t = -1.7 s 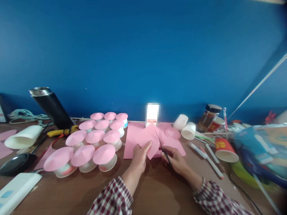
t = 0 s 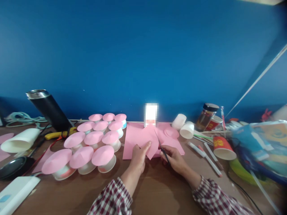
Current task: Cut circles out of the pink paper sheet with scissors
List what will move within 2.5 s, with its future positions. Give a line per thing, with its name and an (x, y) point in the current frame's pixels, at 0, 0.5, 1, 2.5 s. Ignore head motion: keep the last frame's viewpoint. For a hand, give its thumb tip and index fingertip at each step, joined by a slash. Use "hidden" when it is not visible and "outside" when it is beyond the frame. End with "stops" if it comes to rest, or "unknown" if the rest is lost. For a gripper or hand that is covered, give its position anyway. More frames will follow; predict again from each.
black-handled scissors: (161, 149) (162, 149) (162, 149) (168, 144)
right hand: (159, 152)/(158, 152) (159, 152)/(159, 154) (159, 152)/(157, 150) (164, 145)/(163, 141)

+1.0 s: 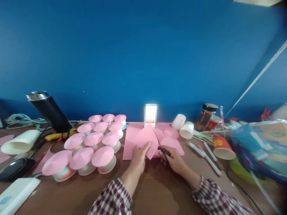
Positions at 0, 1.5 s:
black-handled scissors: (161, 149) (168, 144)
right hand: (159, 152)/(157, 151) (164, 145)/(163, 141)

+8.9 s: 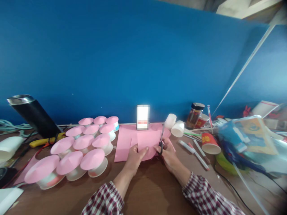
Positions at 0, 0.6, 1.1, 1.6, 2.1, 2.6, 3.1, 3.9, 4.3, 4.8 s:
small pink paper sheet: (148, 143) (142, 140) (139, 140) stops
black-handled scissors: (161, 143) (162, 142) (152, 150) stops
left hand: (149, 147)/(148, 144) (142, 142)/(143, 141) (140, 141)/(139, 145) (142, 142)/(142, 143) stops
right hand: (155, 146)/(157, 137) (156, 144)/(156, 140) (149, 155)/(147, 150) stops

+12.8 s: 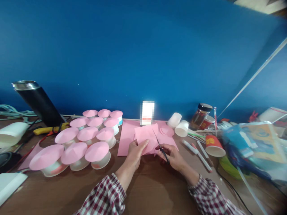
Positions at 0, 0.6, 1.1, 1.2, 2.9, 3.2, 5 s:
left hand: (149, 139)/(149, 139) (150, 140)/(149, 138) (149, 140)/(149, 138) (149, 140)/(149, 138) (152, 140)/(152, 146) (153, 141)/(153, 147) (153, 142)/(152, 144)
right hand: (156, 152)/(156, 151) (157, 152)/(156, 151) (157, 152)/(157, 151) (157, 152)/(157, 151) (150, 151)/(150, 148) stops

